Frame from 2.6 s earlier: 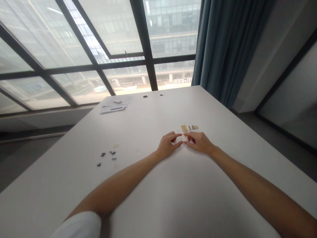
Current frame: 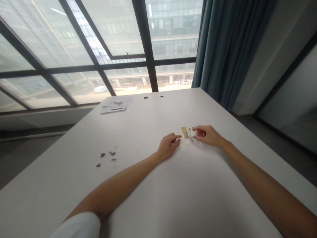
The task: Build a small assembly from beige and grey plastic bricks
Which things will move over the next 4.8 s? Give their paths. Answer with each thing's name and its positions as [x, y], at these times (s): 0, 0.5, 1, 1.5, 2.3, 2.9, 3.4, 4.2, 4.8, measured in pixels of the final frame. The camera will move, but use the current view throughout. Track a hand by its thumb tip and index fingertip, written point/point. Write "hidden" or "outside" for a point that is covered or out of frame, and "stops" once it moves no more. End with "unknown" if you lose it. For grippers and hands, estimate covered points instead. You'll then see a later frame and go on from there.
cream flat brick: [193, 134] [192, 141] [191, 141] stops
left hand: [179, 140]/[182, 138] [181, 145]/[185, 144] stops
right hand: [194, 137]/[192, 132] [193, 144]/[192, 141] [193, 144]/[191, 140] [194, 143]/[194, 142] [193, 143]/[193, 142] [193, 143]/[193, 142] [193, 143]/[193, 142] [195, 142]/[193, 143] [195, 140]/[194, 143]

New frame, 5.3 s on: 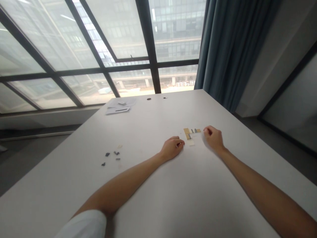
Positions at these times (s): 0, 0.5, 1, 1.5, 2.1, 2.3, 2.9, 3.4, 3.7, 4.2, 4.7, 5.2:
dark grey brick: [107, 154] [107, 154] [107, 154] [107, 154] [107, 154] [107, 154] [111, 152] [114, 151] [146, 138] [188, 138] stops
left hand: [182, 144]/[185, 146] [181, 146]/[181, 149] [182, 148]/[181, 151] [183, 149]/[182, 151] [178, 138]/[174, 144] [163, 134]/[160, 139] [109, 156]/[106, 156] [114, 151]/[113, 150] [146, 138]/[146, 138] [187, 139]/[188, 136] [189, 141]/[189, 138] [190, 141]/[189, 137]
right hand: [206, 130]/[204, 133] [218, 128]/[215, 128] [217, 129]/[214, 128] [217, 127]/[213, 126] [208, 134]/[207, 126] [208, 134]/[206, 125] [208, 133]/[206, 124] [209, 132]/[207, 124] [206, 131]/[205, 127] [195, 138]/[194, 134] [193, 142]/[189, 137] [193, 141]/[191, 138]

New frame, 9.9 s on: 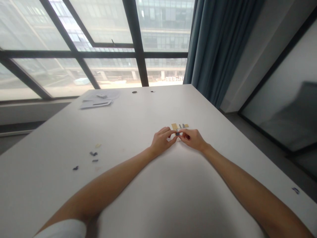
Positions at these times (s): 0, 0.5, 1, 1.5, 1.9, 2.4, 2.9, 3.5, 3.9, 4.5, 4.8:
dark grey brick: [177, 134] [185, 125] [183, 128] [181, 130] stops
left hand: [176, 136]/[177, 133] [173, 133]/[176, 131] [169, 133]/[175, 131] [169, 134]/[173, 134] stops
right hand: [180, 137]/[178, 133] [187, 127]/[186, 125] [185, 130]/[183, 128] [184, 131]/[182, 131] [183, 131]/[182, 130] [183, 131]/[183, 130] [184, 129]/[183, 130] [190, 126]/[190, 127] [189, 128]/[189, 128] [190, 131]/[190, 128] [190, 131]/[190, 129]

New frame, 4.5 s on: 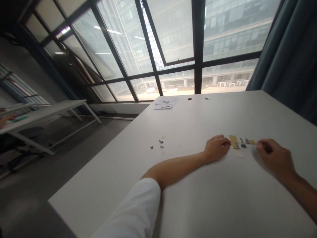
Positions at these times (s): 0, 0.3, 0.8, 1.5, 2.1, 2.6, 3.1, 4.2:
small beige brick: [163, 137] [163, 137] [163, 137] [163, 137] [163, 136] [164, 136] [194, 129] [245, 143]
left hand: [228, 145]/[231, 146] [228, 145]/[231, 146] [225, 140]/[229, 141] [183, 129]/[185, 120] [163, 138]/[165, 137] [164, 137]/[164, 136] [194, 129]/[194, 129] [245, 146]/[244, 143]
right hand: [259, 147]/[259, 144] [260, 147]/[260, 144] [259, 148]/[260, 145] [257, 148]/[258, 144] [260, 149]/[261, 145] [260, 148]/[261, 145] [258, 144]/[256, 142] [247, 148]/[245, 148]

